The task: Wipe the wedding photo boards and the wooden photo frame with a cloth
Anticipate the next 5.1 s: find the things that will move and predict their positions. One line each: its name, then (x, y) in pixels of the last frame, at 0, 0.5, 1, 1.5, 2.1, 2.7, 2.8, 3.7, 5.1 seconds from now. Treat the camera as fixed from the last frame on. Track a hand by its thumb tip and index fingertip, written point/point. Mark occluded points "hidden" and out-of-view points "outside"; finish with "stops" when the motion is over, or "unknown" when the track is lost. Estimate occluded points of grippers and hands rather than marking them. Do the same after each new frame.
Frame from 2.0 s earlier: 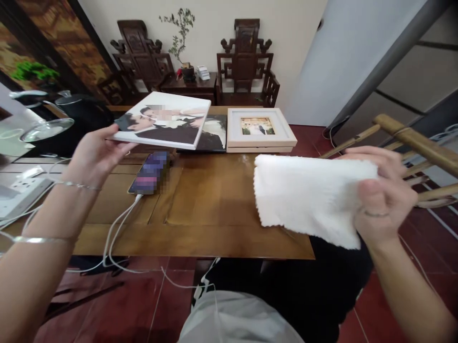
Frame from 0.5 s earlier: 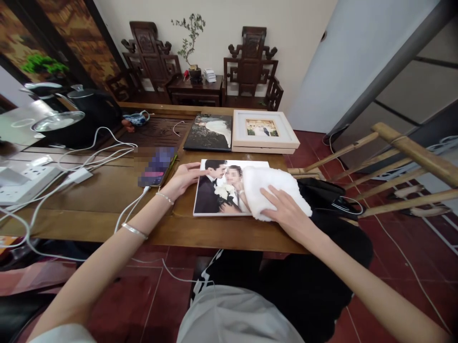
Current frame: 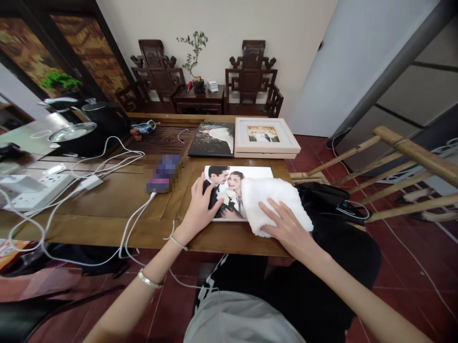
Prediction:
white cleaning cloth: (274, 205) (266, 180) (266, 176) (276, 224) (265, 173) (272, 209) (269, 197) (274, 218) (263, 171)
left hand: (222, 199)/(219, 183) (222, 200)/(222, 187) (222, 200)/(223, 188) (217, 200)/(220, 185) (215, 198)/(216, 187) (212, 191)/(218, 178) stops
right hand: (266, 226)/(260, 228) (276, 193)/(257, 188) (272, 187)/(255, 183) (281, 245)/(271, 254) (273, 185)/(257, 180) (288, 229)/(273, 235) (285, 215)/(268, 216) (290, 238)/(275, 247) (273, 186)/(256, 180)

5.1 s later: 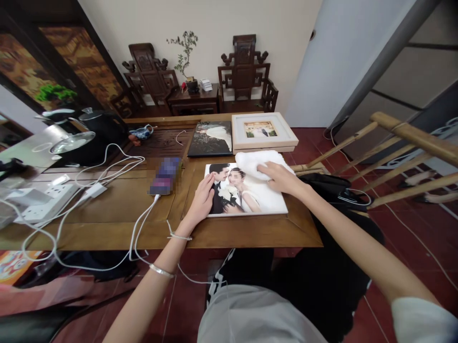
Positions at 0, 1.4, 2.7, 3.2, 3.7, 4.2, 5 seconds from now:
white cleaning cloth: (263, 166) (270, 179) (257, 208) (244, 170) (249, 200) (253, 177) (253, 201)
left hand: (214, 188)/(218, 175) (215, 182)/(218, 170) (215, 183)/(218, 170) (216, 183)/(219, 170) (215, 183)/(219, 170) (216, 182)/(218, 170) (217, 180)/(218, 169)
right hand: (273, 179)/(257, 175) (282, 193)/(262, 191) (261, 225)/(242, 229) (249, 184)/(229, 181) (246, 218)/(234, 222) (257, 193)/(236, 187) (270, 217)/(245, 224)

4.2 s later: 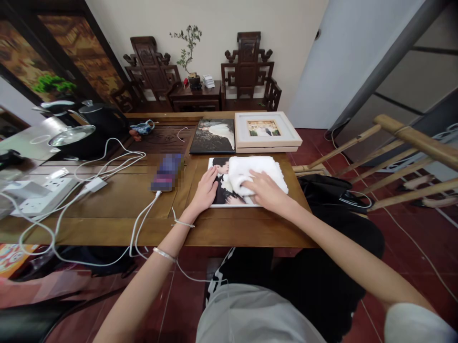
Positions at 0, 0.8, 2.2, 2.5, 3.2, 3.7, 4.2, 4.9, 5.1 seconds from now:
white cleaning cloth: (256, 176) (255, 200) (277, 181) (281, 205) (271, 168) (279, 202) (255, 159) (261, 210) (253, 185)
right hand: (260, 192)/(238, 186) (272, 217)/(247, 223) (288, 198)/(265, 195) (299, 227)/(276, 231) (282, 184)/(262, 179) (297, 226)/(271, 226) (261, 171)/(245, 169) (278, 234)/(251, 235) (263, 203)/(239, 199)

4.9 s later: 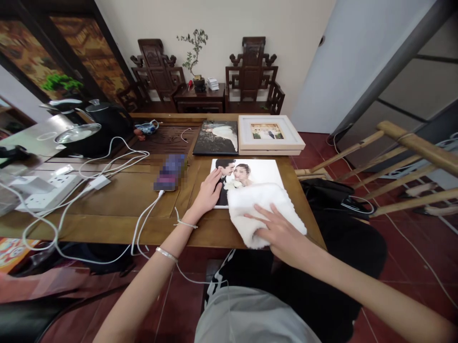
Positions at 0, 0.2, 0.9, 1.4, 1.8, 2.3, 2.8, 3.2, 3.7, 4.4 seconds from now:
white cleaning cloth: (263, 212) (256, 187) (252, 183) (259, 196) (248, 166) (258, 204) (258, 165) (232, 161) (278, 174) (270, 168)
right hand: (280, 237)/(253, 237) (265, 206)/(241, 201) (257, 200)/(237, 198) (266, 215)/(243, 214) (247, 179)/(229, 175) (277, 223)/(251, 229) (257, 178)/(242, 174) (234, 171)/(219, 169) (287, 192)/(268, 185) (278, 184)/(259, 179)

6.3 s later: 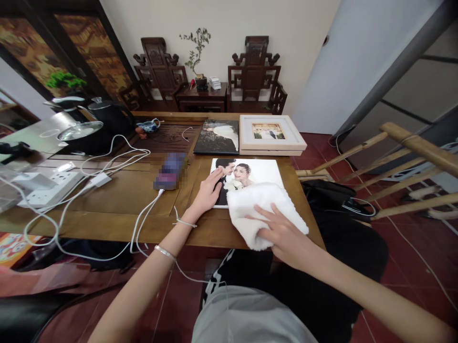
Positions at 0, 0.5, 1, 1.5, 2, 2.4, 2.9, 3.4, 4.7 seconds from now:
white cleaning cloth: (265, 213) (249, 164) (256, 200) (248, 180) (248, 168) (260, 209) (258, 166) (241, 194) (265, 162)
left hand: (221, 182)/(227, 171) (221, 183)/(228, 171) (221, 183)/(227, 171) (221, 183)/(227, 171) (221, 183)/(227, 171) (221, 183)/(228, 172) (222, 182)/(227, 171) (217, 177)/(219, 163) (222, 183)/(228, 173)
right hand: (281, 239)/(250, 236) (251, 176)/(237, 175) (267, 223)/(240, 219) (257, 197)/(236, 191) (251, 183)/(233, 177) (272, 235)/(245, 231) (257, 180)/(242, 175) (251, 211)/(229, 217) (270, 176)/(252, 172)

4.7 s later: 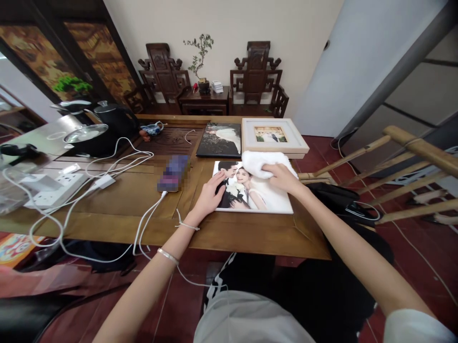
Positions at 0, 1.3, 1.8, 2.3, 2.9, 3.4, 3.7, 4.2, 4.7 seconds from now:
white cleaning cloth: (268, 165) (280, 196) (275, 183) (276, 180) (278, 187) (275, 177) (285, 217) (261, 170) (260, 193)
right hand: (273, 179)/(255, 175) (294, 220)/(270, 217) (287, 200)/(264, 195) (285, 198)/(264, 193) (290, 207)/(267, 202) (283, 195)/(262, 188) (301, 243)/(275, 244) (266, 183)/(248, 181) (266, 214)/(244, 209)

